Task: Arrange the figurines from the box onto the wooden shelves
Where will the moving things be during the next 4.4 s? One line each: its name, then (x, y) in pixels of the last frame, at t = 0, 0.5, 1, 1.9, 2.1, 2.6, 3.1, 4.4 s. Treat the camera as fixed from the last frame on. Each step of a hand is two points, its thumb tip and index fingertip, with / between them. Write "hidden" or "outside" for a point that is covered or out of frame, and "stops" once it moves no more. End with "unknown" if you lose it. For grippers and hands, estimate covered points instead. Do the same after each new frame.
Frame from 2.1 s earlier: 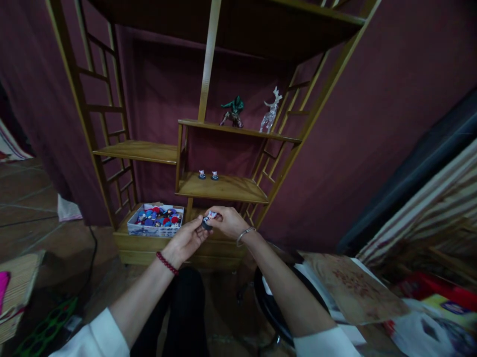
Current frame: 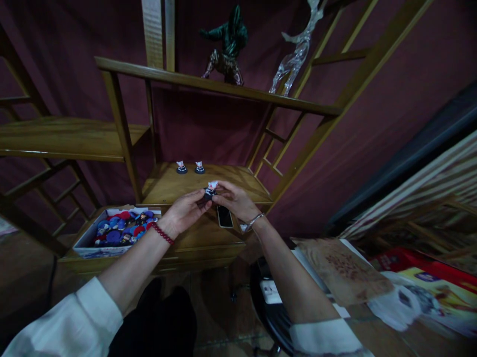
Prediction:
white-haired figurine in black dress: (210, 190) (218, 179) (221, 179) (221, 167) stops
left hand: (205, 193)/(208, 190) (215, 182)/(217, 180) (221, 182)/(221, 180) (222, 187)/(222, 174) (223, 186)/(222, 174) (224, 184)/(223, 175) stops
right hand: (212, 198)/(211, 186) (217, 190)/(217, 179) (221, 189)/(221, 180) (221, 174)/(224, 169) stops

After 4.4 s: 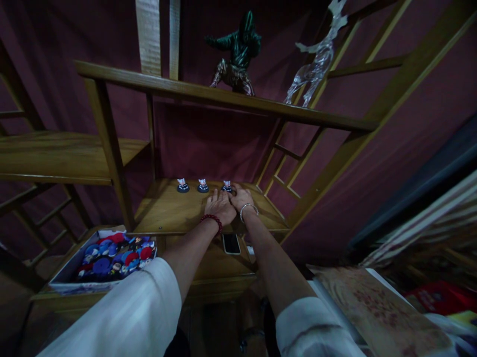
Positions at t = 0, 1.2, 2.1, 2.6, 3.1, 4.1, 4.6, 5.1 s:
left hand: (231, 204)/(228, 193) (213, 206)/(213, 192) (214, 199)/(210, 194) (216, 200)/(213, 195) (215, 201)/(213, 193) (195, 275)/(201, 239) unknown

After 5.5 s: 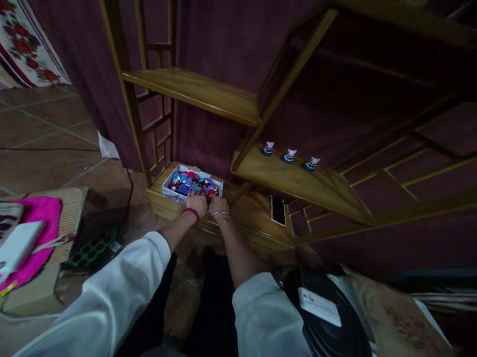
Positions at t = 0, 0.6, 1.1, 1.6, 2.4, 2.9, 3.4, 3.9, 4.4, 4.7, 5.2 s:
left hand: (204, 200)/(203, 199) (203, 199)/(204, 200) (202, 195)/(208, 195) (199, 186)/(203, 183) (197, 188)/(201, 183) (197, 186)/(201, 185) (190, 188)/(191, 187) (197, 189)/(199, 187) (199, 188)/(203, 187) (197, 188)/(201, 187) (193, 190)/(197, 188)
right hand: (211, 200)/(207, 199) (209, 194)/(206, 193) (205, 196)/(203, 188) (206, 192)/(207, 182) (203, 193)/(201, 184) (204, 193)/(205, 187) (202, 195)/(202, 192) (200, 195)/(199, 196) (197, 194)/(199, 203) (202, 194)/(200, 192) (204, 196)/(201, 188)

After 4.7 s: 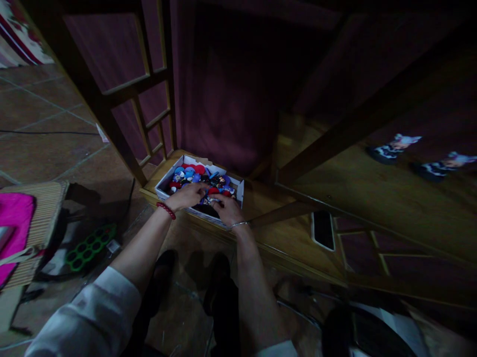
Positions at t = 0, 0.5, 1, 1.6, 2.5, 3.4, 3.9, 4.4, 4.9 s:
left hand: (205, 193)/(210, 189) (200, 195)/(205, 191) (198, 198)/(207, 195) (198, 196)/(202, 197) (198, 197)/(202, 197) (200, 198)/(206, 196) stops
right hand: (212, 202)/(209, 197) (215, 204)/(211, 191) (216, 204)/(212, 191) (217, 206)/(214, 190) (210, 204)/(205, 203) (221, 195)/(224, 182) (220, 195)/(220, 188) (224, 195)/(217, 188) (216, 191)/(215, 187)

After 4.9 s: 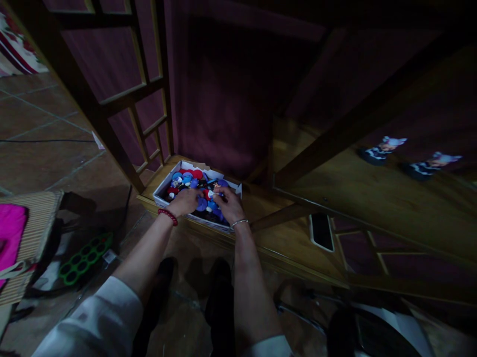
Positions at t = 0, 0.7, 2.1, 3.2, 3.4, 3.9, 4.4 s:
purple and white figurine: hidden (212, 201) (218, 195) (217, 196) (217, 195) (219, 194) (222, 198)
left hand: (198, 200)/(205, 199) (202, 198)/(209, 194) (211, 191)/(212, 188) (212, 188)/(212, 189) (213, 187)/(212, 188) (215, 188)/(213, 190) (215, 194)/(217, 195)

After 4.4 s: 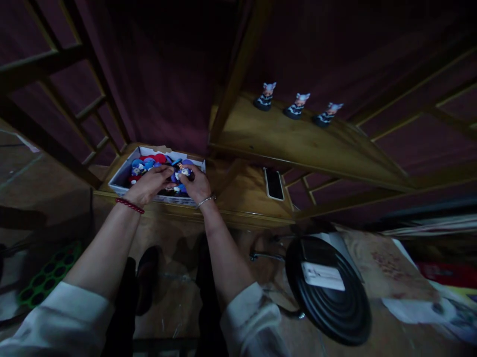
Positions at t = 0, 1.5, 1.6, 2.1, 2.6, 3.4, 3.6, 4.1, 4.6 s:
purple and white figurine: (183, 173) (179, 171) (179, 171) (178, 171) (177, 171) (174, 176) stops
right hand: (180, 175)/(181, 166) (181, 175)/(183, 162) (180, 175)/(184, 163) (178, 174)/(180, 165) (177, 176)/(177, 164) (178, 178)/(174, 166) (178, 178)/(172, 167) stops

